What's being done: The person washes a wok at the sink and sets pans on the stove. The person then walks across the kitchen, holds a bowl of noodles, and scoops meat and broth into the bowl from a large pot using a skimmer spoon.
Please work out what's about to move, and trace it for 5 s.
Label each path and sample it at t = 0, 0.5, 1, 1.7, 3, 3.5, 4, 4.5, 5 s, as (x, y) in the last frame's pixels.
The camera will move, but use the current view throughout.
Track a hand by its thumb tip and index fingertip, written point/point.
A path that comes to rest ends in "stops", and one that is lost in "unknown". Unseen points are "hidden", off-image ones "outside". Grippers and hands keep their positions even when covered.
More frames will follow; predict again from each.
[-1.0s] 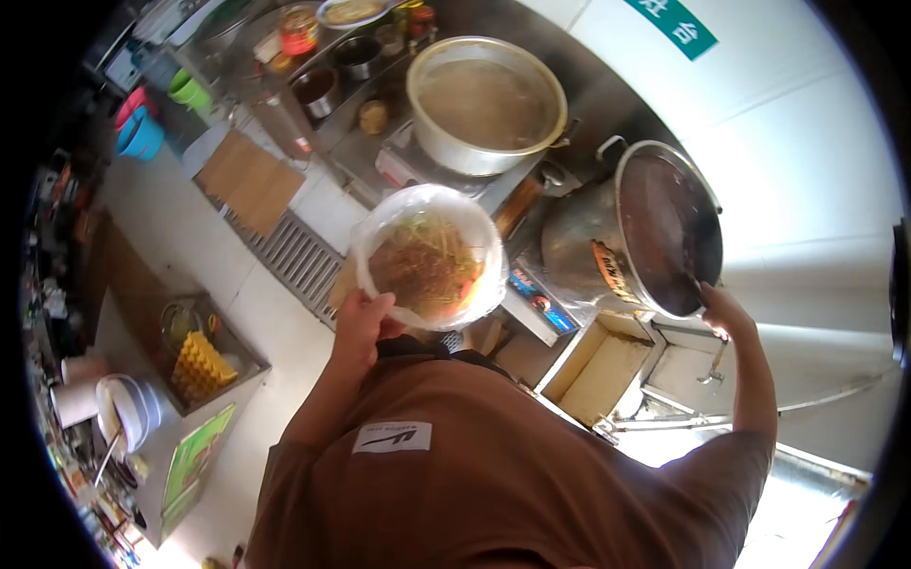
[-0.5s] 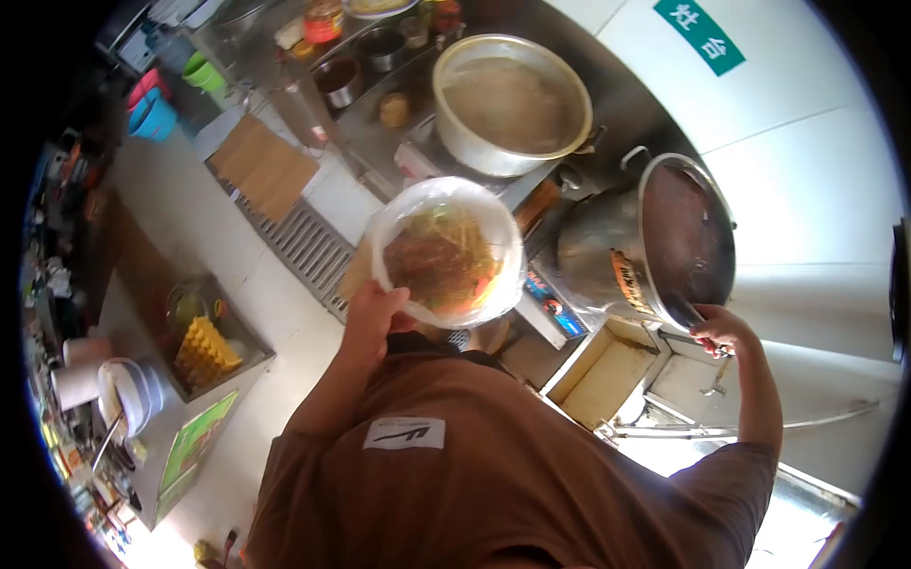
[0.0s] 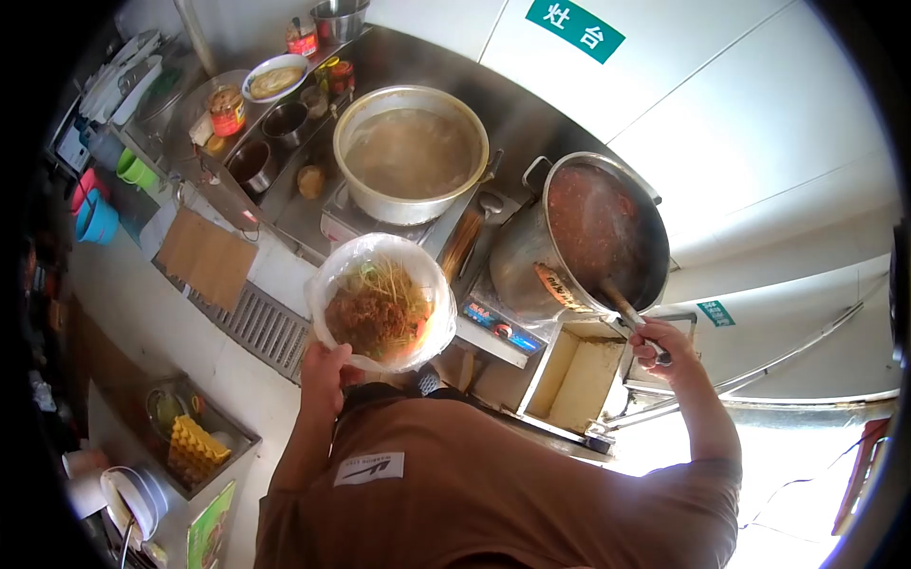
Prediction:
long-handled skimmer spoon: (604, 273) (612, 273) (610, 266) (605, 263) (609, 268) (612, 266) (639, 259) (651, 257) (637, 268)
right hand: (641, 325)/(642, 328) (644, 328)/(642, 336) (640, 324)/(641, 328) (638, 333)/(634, 331) (658, 365)/(646, 352) (649, 372)/(637, 352) (643, 376)/(638, 357) (643, 365)/(639, 348) (630, 364)/(627, 354)

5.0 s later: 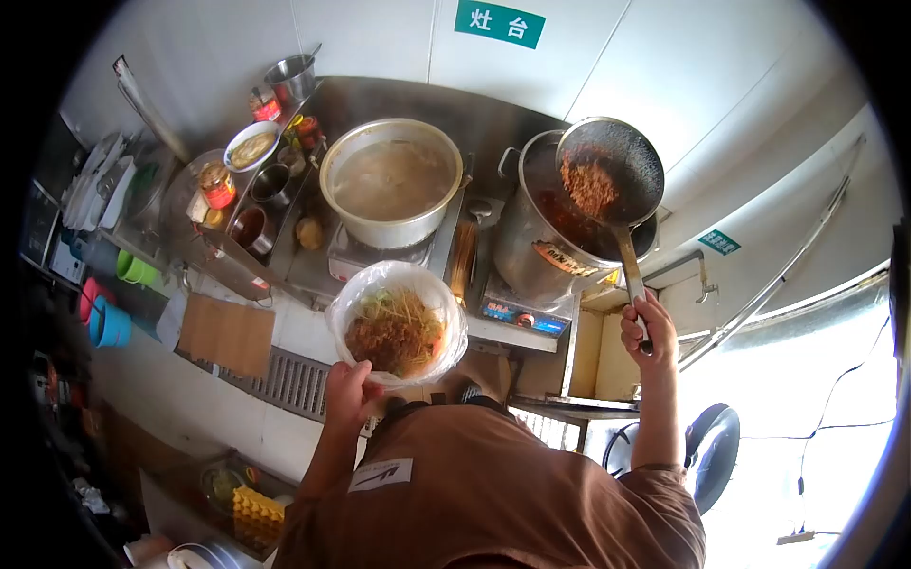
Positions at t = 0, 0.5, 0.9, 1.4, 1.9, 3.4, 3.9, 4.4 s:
plastic-lined bowl of noodles: (397, 323) (403, 326) (401, 328) (394, 332) (408, 318) hidden hidden (300, 491)
long-handled skimmer spoon: (618, 211) (624, 201) (618, 201) (625, 190) (622, 197) hidden hidden hidden
right hand: (641, 298)/(636, 291) (653, 300)/(647, 290) (656, 303)/(654, 302) (670, 287)/(661, 302) (647, 321)/(641, 303) unknown

